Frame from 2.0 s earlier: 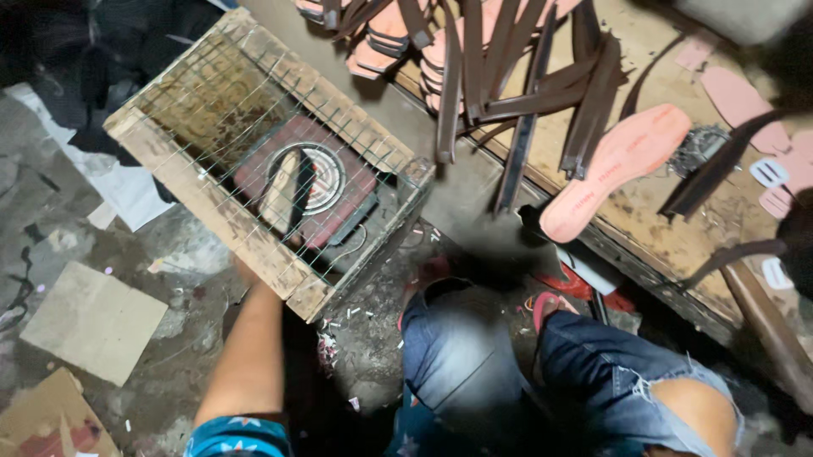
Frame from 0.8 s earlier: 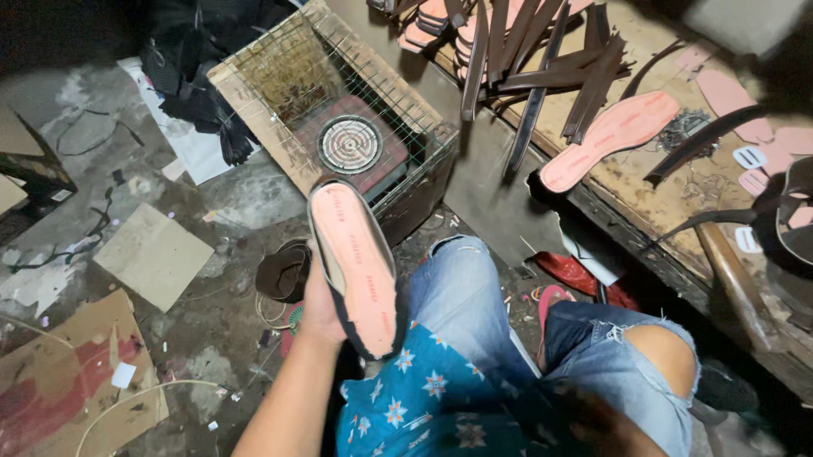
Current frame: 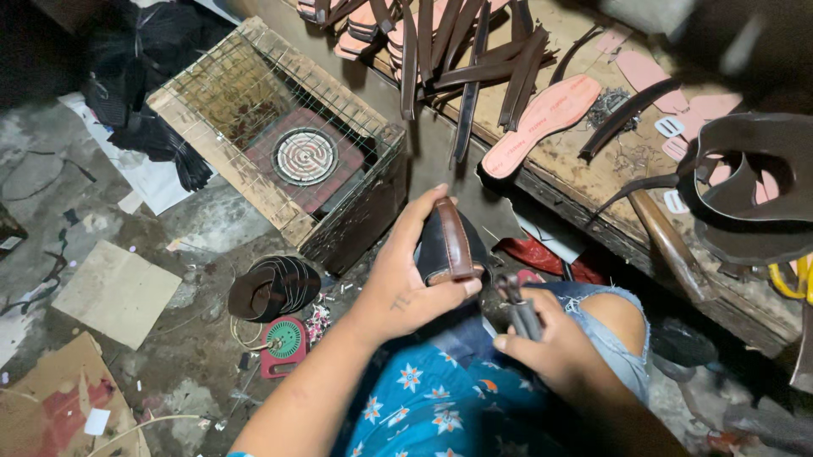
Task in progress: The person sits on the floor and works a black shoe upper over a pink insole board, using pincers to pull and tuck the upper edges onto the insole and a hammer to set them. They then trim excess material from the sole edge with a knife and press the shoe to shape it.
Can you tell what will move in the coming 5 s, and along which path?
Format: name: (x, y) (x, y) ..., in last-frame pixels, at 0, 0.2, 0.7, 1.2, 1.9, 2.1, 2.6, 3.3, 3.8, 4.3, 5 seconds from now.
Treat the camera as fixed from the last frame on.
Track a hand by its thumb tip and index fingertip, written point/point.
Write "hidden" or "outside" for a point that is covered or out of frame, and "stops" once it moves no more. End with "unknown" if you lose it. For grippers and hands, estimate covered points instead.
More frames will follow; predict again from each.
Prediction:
black shoe upper on wooden last: (448, 246) (468, 263) (520, 307) (524, 325) (504, 223) (497, 218) (464, 219) (500, 260) (491, 216) (511, 231) (518, 251)
metal pincers: (521, 311) (532, 345) (575, 384) (599, 408) (537, 268) (532, 258) (516, 304) (559, 315) (542, 293) (561, 261) (577, 281)
left hand: (475, 289)/(442, 189) (485, 299)/(468, 206) (527, 333)/(529, 256) (546, 364)/(566, 304) (512, 244)/(501, 171) (513, 231)/(500, 157) (472, 224)/(460, 150) (502, 291)/(524, 208) (511, 237)/(478, 144) (496, 276)/(501, 157) (510, 284)/(507, 193)
right hand: (490, 345)/(495, 293) (520, 380)/(503, 345) (567, 436)/(540, 374) (610, 456)/(585, 414) (518, 260)/(540, 238) (520, 267)/(522, 246) (516, 315)/(488, 290) (544, 334)/(538, 317) (521, 303)/(518, 279) (512, 265)/(549, 244) (552, 273)/(549, 256)

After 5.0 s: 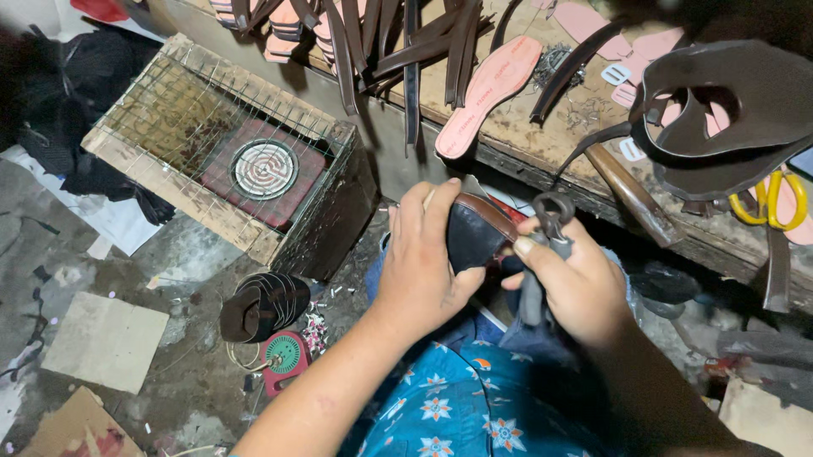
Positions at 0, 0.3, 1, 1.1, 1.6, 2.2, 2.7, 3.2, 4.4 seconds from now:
black shoe upper on wooden last: (476, 234) (484, 229) (472, 225) (461, 223) (422, 254) (463, 323) (458, 294) (481, 307) (452, 292)
metal pincers: (541, 251) (522, 268) (511, 259) (500, 258) (509, 335) hidden hidden hidden hidden
left hand: (475, 268)/(450, 179) (484, 267)/(455, 172) (474, 257)/(449, 169) (463, 259)/(443, 170) (425, 291)/(418, 199) (462, 354)/(485, 250) (472, 330)/(483, 249) (505, 347)/(520, 261) (493, 299)/(456, 259)
right hand: (515, 248)/(511, 231) (519, 288)/(526, 248) (486, 253)/(516, 226) (465, 255)/(500, 231) (502, 350)/(502, 307) (499, 341)/(479, 264) (472, 278)/(462, 258) (484, 274)/(505, 283) (489, 280)/(489, 270)

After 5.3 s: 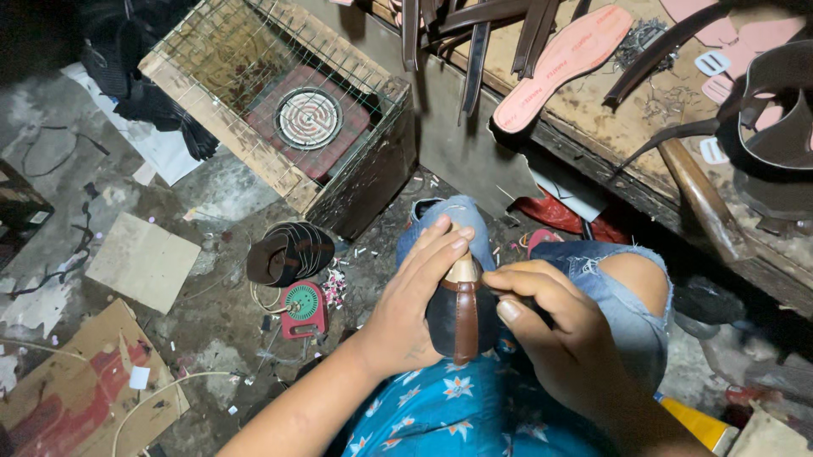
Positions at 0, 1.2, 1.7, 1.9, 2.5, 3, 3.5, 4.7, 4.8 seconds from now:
black shoe upper on wooden last: (462, 311) (570, 260) (477, 273) (459, 283) (482, 312) (478, 287) (432, 203) (497, 206) (490, 198)
metal pincers: hidden (623, 392) hidden hidden hidden hidden hidden (542, 252) (531, 246)
left hand: (478, 319)/(461, 238) (592, 270)/(566, 246) (464, 281)/(462, 206) (474, 330)/(435, 202) (493, 341)/(481, 247) (497, 318)/(477, 223) (421, 205)/(411, 123) (497, 239)/(522, 175) (491, 229)/(512, 166)
right hand: (508, 307)/(494, 283) (641, 222)/(616, 248) (500, 312)/(514, 253) (488, 306)/(493, 263) (501, 337)/(500, 284) (517, 343)/(516, 264) (574, 367)/(587, 316) (525, 266)/(532, 248) (516, 248)/(522, 226)

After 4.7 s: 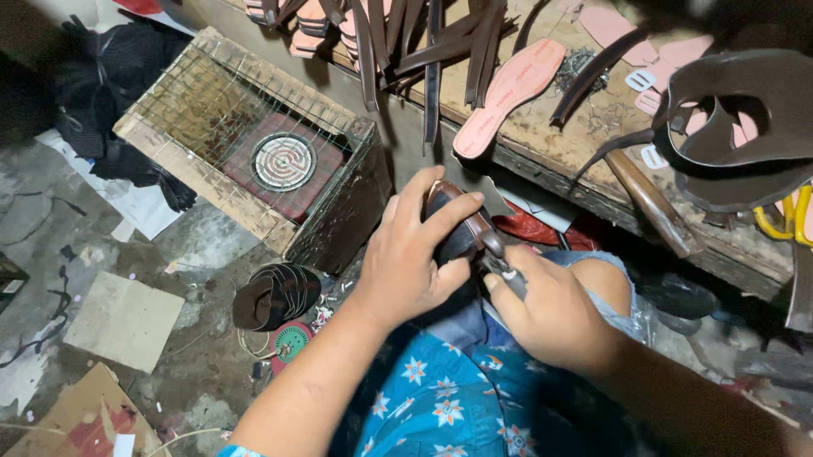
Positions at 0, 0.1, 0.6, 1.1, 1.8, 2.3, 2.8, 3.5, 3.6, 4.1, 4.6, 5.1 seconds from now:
black shoe upper on wooden last: (457, 228) (450, 222) (420, 223) (441, 231) (404, 225) (428, 228) (457, 233) (438, 331) (448, 326) (416, 271) (450, 307) (455, 338)
metal pincers: (503, 267) (491, 262) (473, 269) (490, 290) (482, 279) (476, 271) (491, 273) hidden hidden hidden hidden hidden
left hand: (463, 259)/(475, 199) (456, 250)/(465, 191) (415, 200)/(417, 152) (452, 257)/(461, 204) (400, 197)/(378, 132) (422, 256)/(432, 177) (460, 263)/(473, 198) (448, 363)/(447, 270) (452, 360)/(452, 268) (436, 305)/(398, 243) (451, 301)/(460, 274) (448, 347)/(466, 313)
right hand: (494, 281)/(498, 264) (482, 266)/(486, 244) (468, 283)/(448, 267) (487, 306)/(474, 285) (517, 336)/(510, 291) (488, 305)/(483, 256) (489, 291)/(500, 261) (530, 357)/(526, 309) (514, 344)/(508, 277) (474, 293)/(474, 264) (491, 287)/(460, 241) (503, 328)/(479, 277)

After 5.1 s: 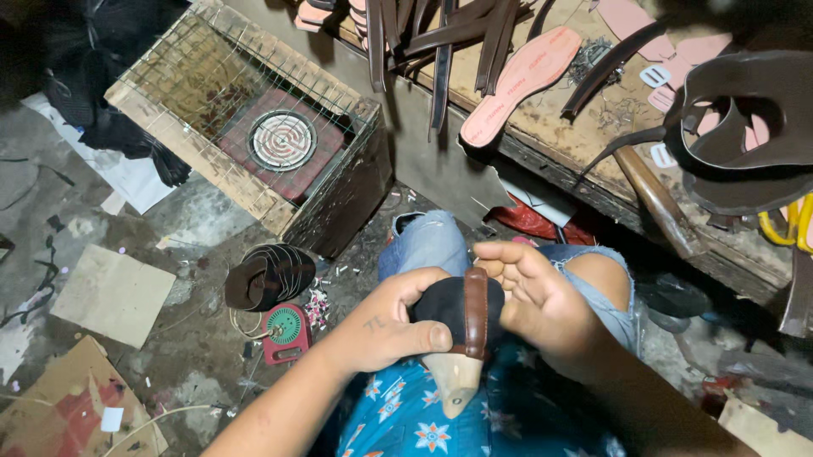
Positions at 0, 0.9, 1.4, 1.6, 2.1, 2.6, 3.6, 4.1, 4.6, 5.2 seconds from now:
black shoe upper on wooden last: (457, 330) (439, 320) (440, 273) (486, 265) (535, 271) (518, 273) (526, 273) (513, 265) (511, 274) (484, 265)
metal pincers: hidden hidden hidden hidden (563, 377) (571, 309) (548, 294) (545, 284) (583, 314) (495, 320)
left hand: (452, 339)/(469, 305) (408, 276)/(416, 275) (419, 255)/(431, 253) (474, 236)/(482, 240) (535, 275)/(531, 234) (525, 287)/(539, 251) (542, 268)/(534, 240) (535, 276)/(529, 235) (548, 271)/(550, 221) (437, 288)/(421, 245)
right hand: (507, 322)/(483, 269) (478, 297)/(471, 293) (486, 250)/(487, 256) (522, 287)/(521, 291) (564, 405)/(579, 372) (570, 336)/(582, 302) (553, 324)/(567, 312) (547, 305)/(558, 290) (565, 326)/(563, 303) (497, 348)/(485, 307)

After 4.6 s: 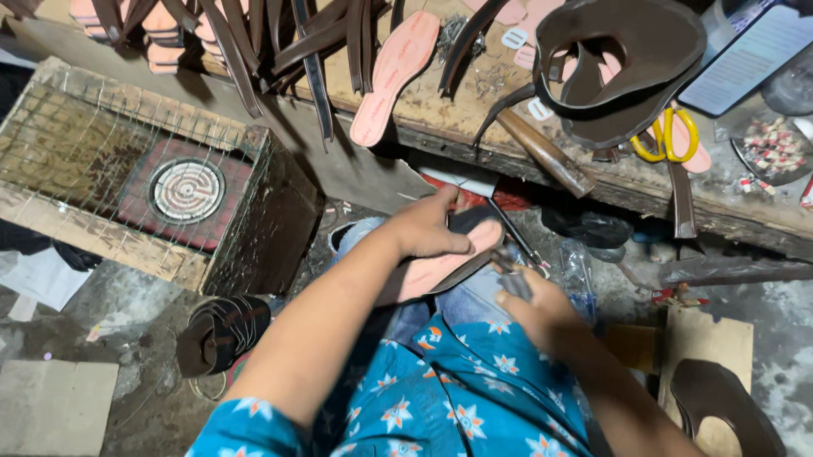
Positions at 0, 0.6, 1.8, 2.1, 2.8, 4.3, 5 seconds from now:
black shoe upper on wooden last: (438, 260) (404, 261) (418, 254) (421, 250) (413, 250) (424, 245) (427, 250)
metal pincers: (512, 278) (433, 310) (412, 299) (413, 293) (408, 294) (453, 300) (472, 290)
left hand: (468, 247)/(460, 199) (366, 297)/(336, 260) (383, 298)/(372, 251) (388, 279)/(389, 239) (374, 301)/(381, 247) (407, 271)/(408, 231) (412, 285)/(412, 242)
right hand: (498, 294)/(494, 273) (440, 336)/(422, 300) (418, 317)/(426, 303) (426, 312)/(434, 296) (421, 317)/(428, 303) (445, 306)/(429, 291) (461, 305)/(450, 299)

